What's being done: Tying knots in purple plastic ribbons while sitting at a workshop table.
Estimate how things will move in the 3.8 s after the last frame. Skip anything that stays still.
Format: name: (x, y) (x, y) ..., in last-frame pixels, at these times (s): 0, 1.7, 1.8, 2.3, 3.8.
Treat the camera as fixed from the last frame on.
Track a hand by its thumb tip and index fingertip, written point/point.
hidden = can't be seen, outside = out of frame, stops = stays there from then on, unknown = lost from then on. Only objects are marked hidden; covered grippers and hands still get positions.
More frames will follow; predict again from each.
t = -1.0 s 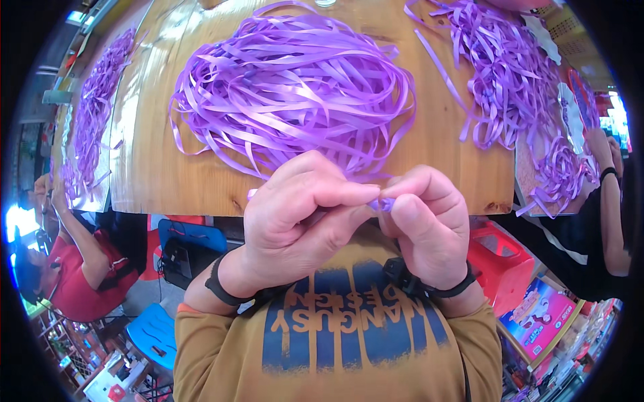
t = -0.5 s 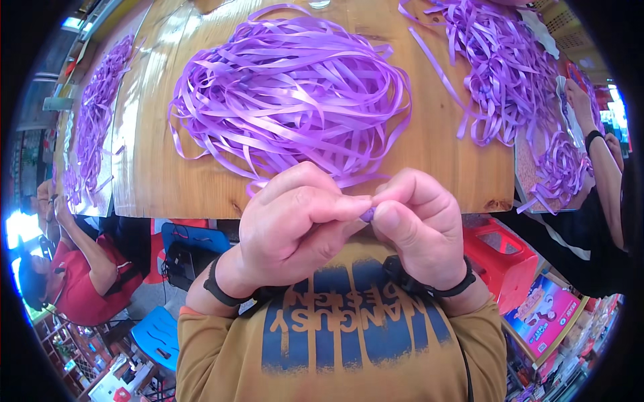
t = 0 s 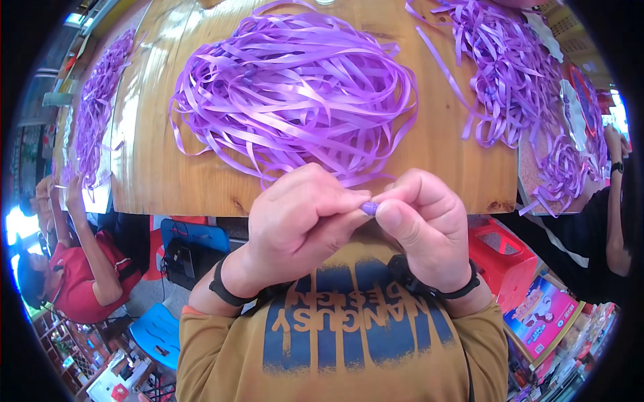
left hand: (362, 213)/(364, 196) (403, 95)/(412, 81) (424, 98)/(430, 85) (450, 111)/(453, 107) (315, 91)/(321, 89)
right hand: (393, 210)/(381, 210) (464, 196)/(456, 183) (464, 197)/(456, 184) (458, 209)/(450, 198) (531, 196)/(514, 189)

